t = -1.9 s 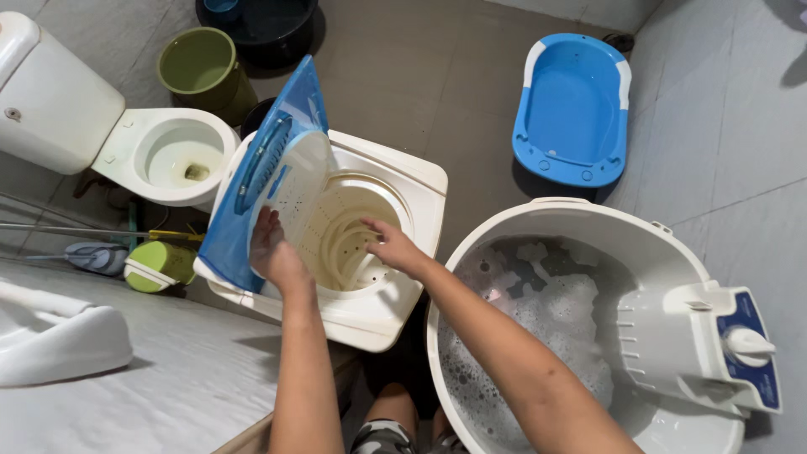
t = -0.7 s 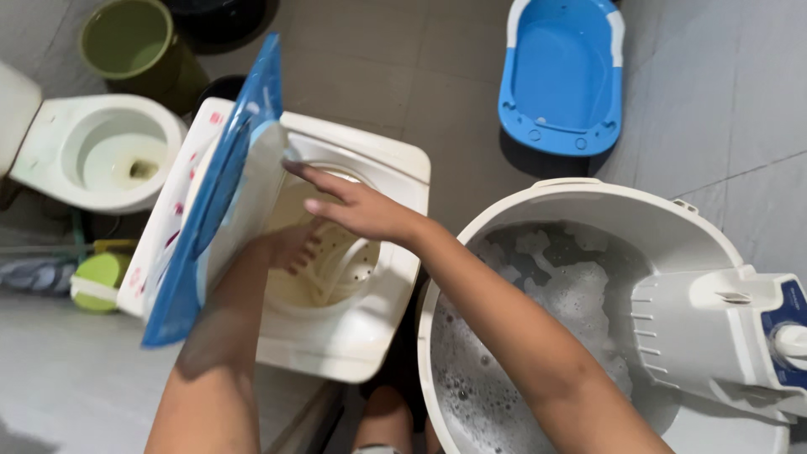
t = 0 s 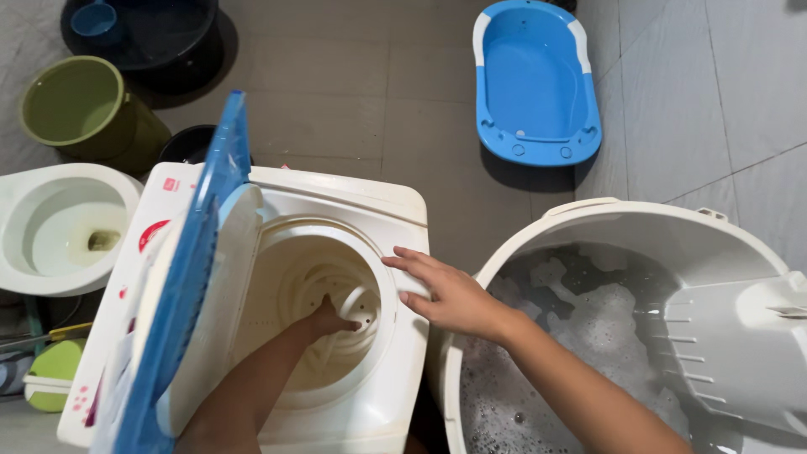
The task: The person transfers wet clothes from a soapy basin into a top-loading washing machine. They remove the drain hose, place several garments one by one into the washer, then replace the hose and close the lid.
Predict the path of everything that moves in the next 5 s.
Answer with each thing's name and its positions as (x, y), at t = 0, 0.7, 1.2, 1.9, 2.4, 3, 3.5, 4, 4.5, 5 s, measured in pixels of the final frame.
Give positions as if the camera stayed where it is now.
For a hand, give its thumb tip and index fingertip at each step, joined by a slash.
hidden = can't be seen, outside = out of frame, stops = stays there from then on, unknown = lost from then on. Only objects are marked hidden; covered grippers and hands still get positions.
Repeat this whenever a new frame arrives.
blue washer lid: (187, 280) (237, 305) (238, 310) (242, 311) (213, 308) (238, 305) (257, 295) (263, 297) (255, 299) (268, 298)
white drain hose: (347, 306) (345, 284) (345, 260) (342, 209) (307, 212) (435, 188) (464, 227) (439, 248) (445, 204) (436, 237)
left hand: (363, 326)/(326, 290) (355, 289)/(355, 301) (325, 279)/(329, 293) (325, 272)/(333, 297) (288, 229)/(324, 264) (371, 268)/(374, 266) (351, 263)/(355, 261) (387, 299)/(383, 283) (377, 279)/(371, 278) (363, 302)/(367, 281)
right hand: (404, 299)/(387, 263) (406, 290)/(398, 255) (355, 270)/(361, 274) (377, 247)/(381, 229) (301, 348)/(309, 326) (432, 204)/(450, 208) (506, 189)/(503, 196) (384, 313)/(372, 266) (497, 207)/(514, 173) (398, 310)/(394, 290)

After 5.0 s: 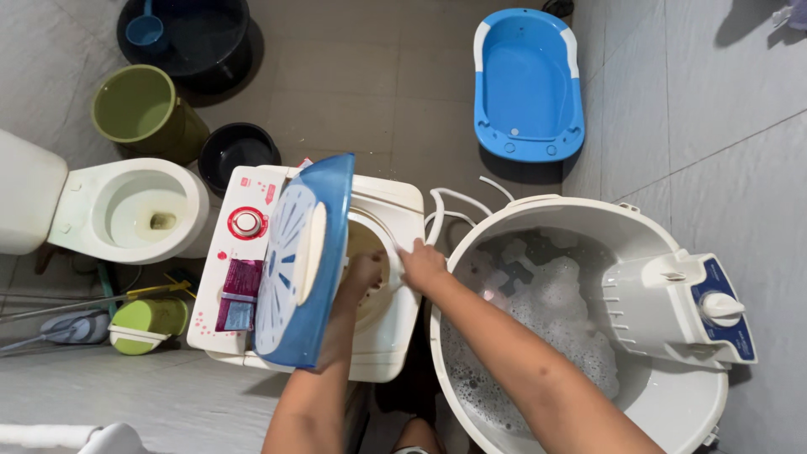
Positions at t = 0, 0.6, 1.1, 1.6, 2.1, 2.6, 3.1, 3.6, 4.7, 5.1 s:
blue washer lid: (306, 262) (309, 265) (305, 261) (305, 262) (308, 259) (302, 260) (270, 239) (219, 231) (258, 234) (242, 229)
translucent white inner lid: hidden hidden hidden hidden hidden hidden (296, 225) (276, 246) (285, 226) (281, 228)
white drain hose: (436, 217) (442, 198) (446, 204) (456, 188) (460, 210) (473, 212) stops
pink garment: (485, 290) (485, 290) (485, 290) (485, 290) (485, 290) (485, 290) (485, 290) (485, 290) (526, 338) (572, 344)
left hand: (379, 266)/(382, 251) (398, 272)/(373, 242) (409, 235)/(405, 237) (375, 249)/(375, 245) (393, 256)/(400, 241) (326, 243)/(333, 234) (265, 261)/(268, 242) (220, 262)/(244, 239) (268, 264)/(270, 261) (271, 266)/(257, 259)
right hand: (407, 272)/(404, 257) (481, 185)/(495, 190) (426, 252)/(435, 242) (510, 168)/(516, 158) (424, 258)/(406, 240) (481, 250)/(476, 239) (567, 311)/(564, 299) (478, 320)/(496, 277) (564, 322)/(567, 316) (621, 316)/(612, 309)

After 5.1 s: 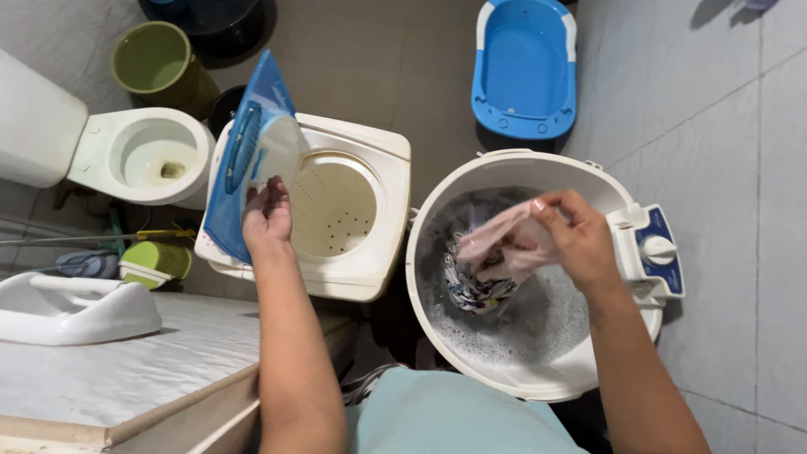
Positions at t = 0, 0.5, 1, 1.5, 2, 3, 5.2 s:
blue washer lid: (243, 158) (260, 158) (263, 162) (259, 160) (282, 175) (289, 175) (235, 186)
translucent white inner lid: (277, 161) (284, 154) (287, 158) (284, 153) (303, 172) (336, 208) hidden
pink garment: (507, 242) (575, 200) (476, 215) (470, 240) (434, 215) (466, 208) (298, 95)
left hand: (267, 193)/(255, 188) (267, 178)/(277, 177) (308, 169)/(276, 161) (305, 170)/(274, 160) (382, 202)/(374, 141) (355, 184)/(359, 187) (250, 131)/(278, 135)
right hand: (540, 207)/(536, 206) (725, 102)/(695, 129) (487, 128)/(480, 138) (490, 201)/(490, 206) (402, 155)/(399, 163) (469, 157)/(464, 163) outside

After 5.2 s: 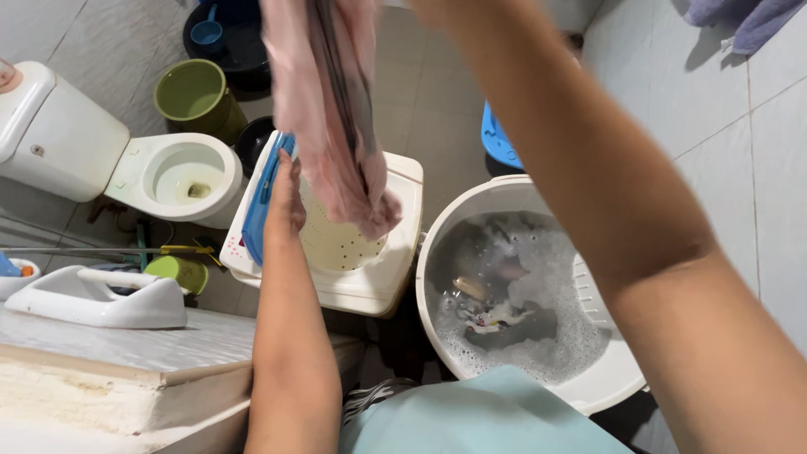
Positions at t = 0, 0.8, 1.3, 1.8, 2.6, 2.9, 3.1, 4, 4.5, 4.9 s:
blue washer lid: (265, 195) (265, 174) (288, 187) (296, 180) (305, 183) (316, 181) stops
translucent white inner lid: hidden (292, 171) (307, 180) (314, 179) hidden hidden hidden hidden hidden hidden
pink garment: (330, 113) (342, 191) (343, 217) (338, 231) (355, 252) stops
tan garment: (470, 288) (470, 288) (470, 288) (470, 288) (470, 288) (470, 288) (470, 288) (520, 261) (603, 203) (537, 241)
left hand: (283, 147)/(305, 152) (283, 188)/(283, 192) (306, 197)/(301, 200) (317, 204)/(320, 210) (345, 239)/(349, 245) (338, 233)/(341, 236) (330, 229)/(332, 233) (329, 221)/(324, 217) (356, 219)/(345, 209) (347, 214)/(336, 205)
right hand: (351, 3)/(356, 2) (331, 113)/(334, 110) (401, 175)/(396, 171) (494, 236)/(487, 234) (476, 345)/(475, 313) (475, 312)/(481, 274) (471, 296)/(489, 256) (526, 226)/(525, 225) (699, 63)/(680, 84) unknown

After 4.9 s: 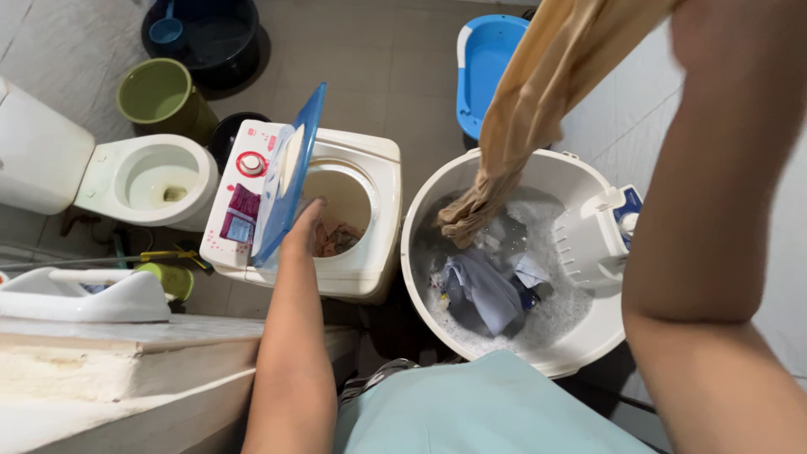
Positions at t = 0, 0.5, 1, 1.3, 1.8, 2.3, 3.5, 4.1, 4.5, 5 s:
blue washer lid: (288, 174) (285, 183) (292, 191) (298, 186) (290, 188) (286, 187) (274, 198) (283, 179) (266, 177) (245, 168)
tan garment: (503, 196) (478, 227) (473, 259) (469, 255) (457, 245) (462, 234) (343, 155) (357, 214) (368, 206) (336, 141)
left hand: (322, 200)/(312, 192) (321, 203)/(312, 197) (332, 208)/(326, 202) (348, 207)/(336, 202) (329, 199)/(314, 194) (323, 206)/(303, 197) (346, 192)/(331, 179) (330, 194)/(329, 203) (300, 198)/(311, 205) (294, 171)/(277, 186)

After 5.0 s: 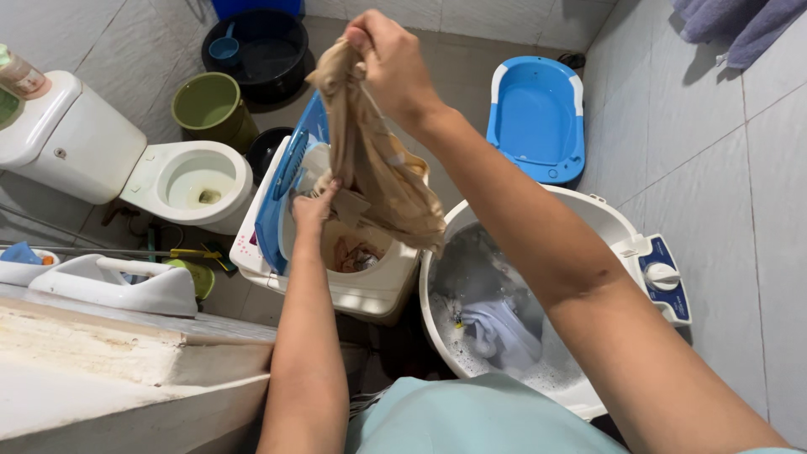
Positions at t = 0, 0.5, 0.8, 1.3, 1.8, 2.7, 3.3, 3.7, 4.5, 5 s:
blue washer lid: (286, 179) (269, 178) (282, 172) (275, 173) (279, 171) (296, 181) (306, 186) (304, 200) (283, 176) (278, 174)
translucent white inner lid: (310, 183) (291, 194) (309, 185) (306, 186) (307, 185) (319, 180) (322, 179) (325, 185) (306, 174) (307, 182)
tan garment: (376, 164) (336, 188) (344, 206) (356, 254) stops
lavender garment: (499, 332) (499, 332) (499, 332) (499, 332) (489, 319) (507, 289) (443, 209) (414, 216) (394, 229) (441, 256)
left hand: (331, 187)/(313, 199) (297, 209)/(293, 205) (294, 214)/(295, 211) (301, 207)/(291, 195) (302, 211)/(289, 193) (330, 206)/(290, 193) (359, 196)/(347, 197) (354, 197)/(346, 188) (339, 200)/(289, 184) (323, 193)/(284, 183)
right hand: (353, 34)/(356, 41) (311, 94)/(315, 92) (350, 132)/(348, 131) (445, 202)/(431, 193) (483, 341)/(508, 298) (509, 210)/(509, 220) (389, 84)/(384, 90) (343, 130)/(334, 116) (421, 261)/(425, 234) (459, 258)/(457, 245)

